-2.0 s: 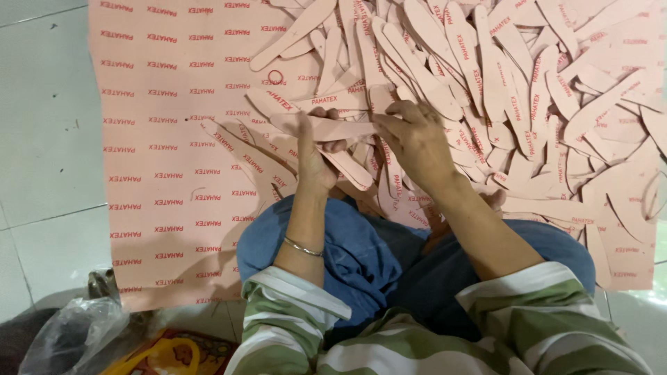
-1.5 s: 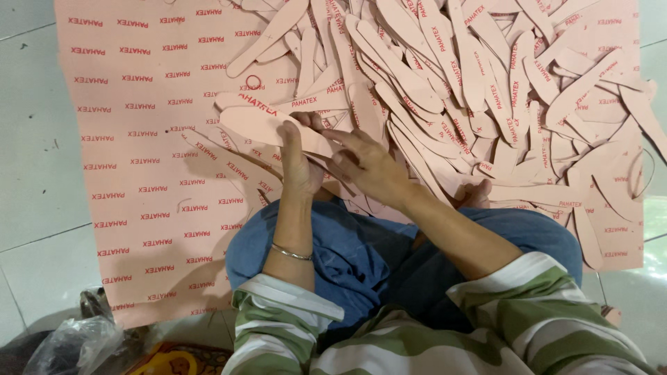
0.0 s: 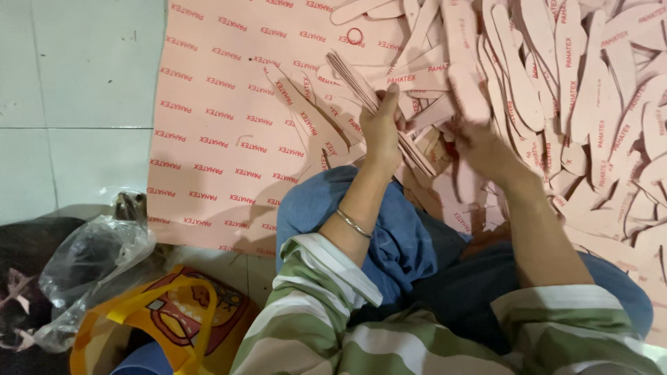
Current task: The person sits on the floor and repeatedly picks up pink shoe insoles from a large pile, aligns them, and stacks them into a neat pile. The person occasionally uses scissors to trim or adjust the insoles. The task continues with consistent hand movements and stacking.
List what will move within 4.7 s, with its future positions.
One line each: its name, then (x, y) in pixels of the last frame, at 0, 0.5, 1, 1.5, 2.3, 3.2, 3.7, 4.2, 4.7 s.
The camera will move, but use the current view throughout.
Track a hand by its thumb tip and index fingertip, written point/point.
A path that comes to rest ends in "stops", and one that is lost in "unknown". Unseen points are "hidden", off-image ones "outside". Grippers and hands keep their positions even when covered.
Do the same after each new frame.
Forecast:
handful of loose pink insoles: (469, 96) (530, 93) (493, 61) hidden hidden hidden hidden hidden hidden
handful of loose pink insoles: hidden hidden hidden (582, 44) (590, 33) (563, 103) hidden hidden hidden
left hand: (396, 87)/(392, 101) (391, 87)/(385, 97) (388, 87)/(383, 96) (388, 86)/(383, 95) (392, 88)/(387, 97) (383, 87)/(379, 98) (392, 91)/(386, 101) stops
right hand: (463, 141)/(460, 126) (456, 151)/(504, 95) (487, 118)/(511, 78) (517, 125)/(590, 81) (549, 101)/(593, 70) (547, 148)/(560, 129) outside outside (491, 139)/(512, 114)

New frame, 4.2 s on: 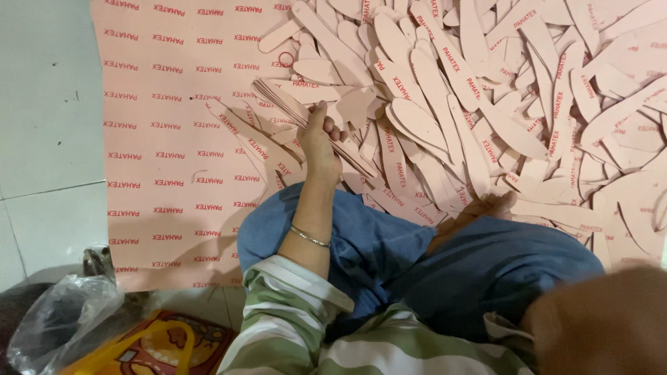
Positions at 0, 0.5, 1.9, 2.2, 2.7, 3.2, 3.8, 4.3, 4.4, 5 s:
stack of pink insoles: (315, 126) (314, 125) (301, 119) (300, 123) (366, 134) (375, 143) (382, 154) (336, 130) (338, 132) (332, 131)
pink insole: hidden hidden (321, 109) (413, 110) (520, 81) (390, 141) (388, 149) hidden hidden hidden
handful of loose pink insoles: hidden hidden hidden hidden hidden hidden hidden (419, 97) (420, 99) (432, 62)
left hand: (322, 104)/(322, 108) (322, 102)/(320, 109) (304, 92)/(306, 100) (297, 94)/(301, 96) (363, 102)/(402, 132) (379, 110)/(417, 140) (408, 162)/(402, 175) (352, 109)/(349, 127) stops
right hand: outside (434, 130)/(448, 103) (369, 125)/(356, 95) (455, 109)/(451, 103) (529, 86)/(522, 84) (412, 112)/(414, 108) (389, 129)/(390, 108) (416, 153)/(459, 107) (416, 150)/(455, 110) (449, 113)/(475, 72)

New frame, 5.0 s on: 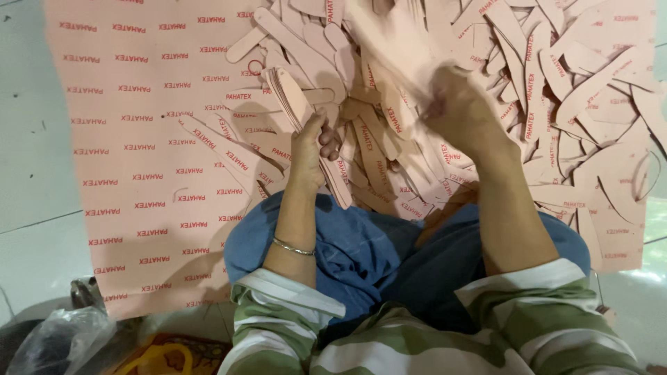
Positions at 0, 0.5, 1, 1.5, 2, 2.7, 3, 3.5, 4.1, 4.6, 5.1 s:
stack of pink insoles: (310, 135) (306, 133) (294, 131) (298, 129) (297, 127) (352, 141) (365, 146) (294, 117) (303, 115) (332, 108) (287, 121)
pink insole: hidden hidden hidden hidden (355, 131) (438, 158) (414, 139) (331, 92) (312, 106) hidden hidden
handful of loose pink insoles: (401, 57) (406, 61) (425, 46) (438, 57) (398, 63) hidden hidden hidden hidden hidden hidden
left hand: (323, 109)/(324, 128) (317, 109)/(321, 122) (305, 106)/(310, 114) (306, 105)/(312, 114) (305, 104)/(310, 114) (361, 127)/(385, 149) (380, 127)/(395, 155) (288, 98)/(305, 105) (303, 101)/(314, 89) (352, 111)/(351, 96) (303, 97)/(302, 103)
right hand: (423, 106)/(444, 63) (393, 119)/(428, 100) (436, 81)/(438, 76) (447, 93)/(458, 73) (364, 155)/(372, 135) (468, 119)/(464, 103) (436, 93)/(432, 68) (374, 124)/(376, 97) (358, 133)/(358, 142) (357, 155)/(363, 127) (377, 162)/(399, 124)

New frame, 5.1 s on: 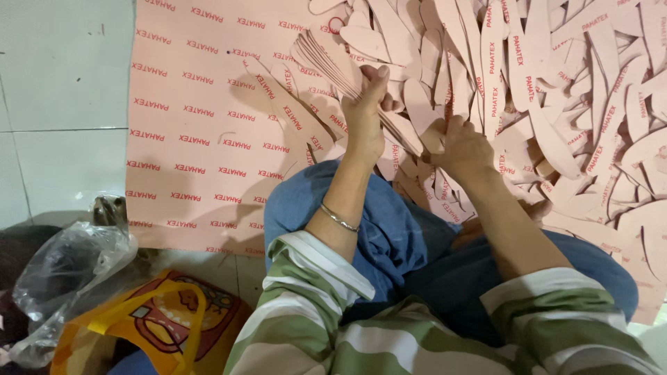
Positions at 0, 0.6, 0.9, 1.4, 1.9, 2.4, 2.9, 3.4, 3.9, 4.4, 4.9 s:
stack of pink insoles: (360, 93) (387, 104) (412, 111) (403, 106) (413, 106) (403, 86) (397, 99) (418, 85) (431, 86) (428, 91) (427, 91)
pink insole with red print: hidden (502, 79) (453, 100) (445, 110) (437, 99) (405, 84) (404, 98) (424, 82) (436, 86) (450, 86) (461, 85)
left hand: (385, 71)/(380, 78) (392, 70)/(414, 90) (422, 80)/(444, 110) (425, 86)/(433, 98) (431, 92)/(437, 92) (418, 81)/(431, 92) (421, 85)/(406, 83) (445, 100)/(456, 86) (436, 98)/(444, 97) (444, 101)/(446, 98) (445, 104)/(448, 95)
right hand: (425, 158)/(459, 125) (521, 90)/(526, 79) (480, 101)/(481, 94) (457, 122)/(457, 98) (441, 124)/(450, 84) (412, 150)/(424, 101) (417, 146)/(438, 128) (424, 120)/(437, 101) (456, 95)/(465, 77) (468, 90)/(464, 88) (468, 87)/(462, 78)

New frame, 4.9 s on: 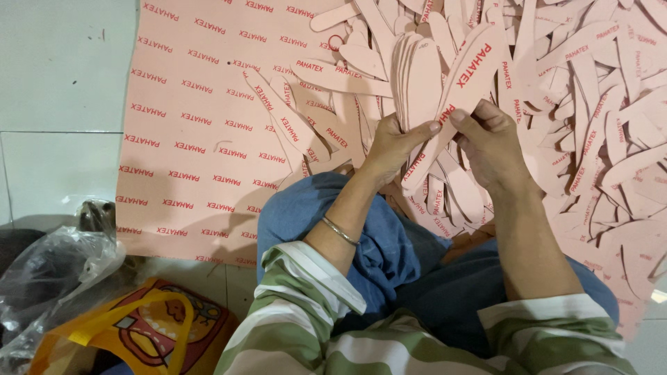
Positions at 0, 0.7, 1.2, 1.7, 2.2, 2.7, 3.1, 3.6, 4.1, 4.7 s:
stack of pink insoles: (419, 112) (428, 110) (431, 110) (431, 106) (428, 111) (434, 108) (428, 108) (427, 112) (432, 110) (425, 113)
pink insole with red print: (450, 109) (455, 109) (464, 110) (478, 107) (450, 118) (471, 111) (461, 111) (451, 122) (460, 118) (445, 127)
left hand: (436, 126)/(438, 117) (428, 117)/(430, 118) (418, 111)/(425, 113) (408, 104)/(423, 106) (423, 114)/(428, 110) (416, 106)/(424, 110) (423, 111)/(425, 113) (415, 112)/(422, 112) (418, 111)/(425, 109) (409, 111)/(416, 107)
right hand: (457, 112)/(452, 103) (450, 118)/(446, 107) (458, 117)/(455, 104) (477, 109)/(474, 102) (445, 126)/(442, 110) (467, 118)/(462, 101) (459, 119)/(454, 104) (445, 129)/(440, 110) (455, 121)/(450, 105) (440, 128)/(434, 110)

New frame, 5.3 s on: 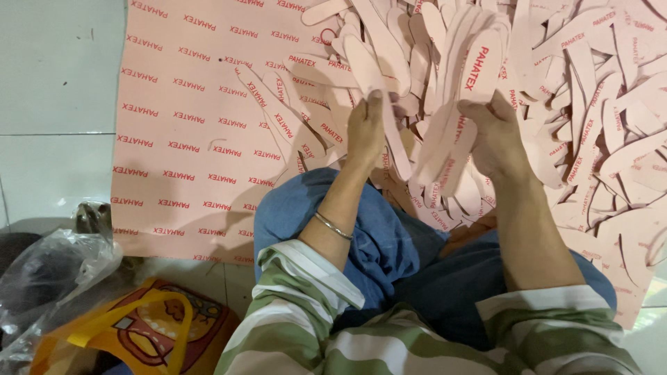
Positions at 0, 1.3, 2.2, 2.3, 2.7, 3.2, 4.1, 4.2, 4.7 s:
stack of pink insoles: (461, 106) (569, 371) outside outside outside outside outside outside outside
left hand: (377, 89)/(397, 97) (526, 357)/(538, 340) outside outside outside outside outside outside outside
right hand: (463, 103)/(459, 89) (549, 373)/(564, 350) outside outside outside outside outside outside outside

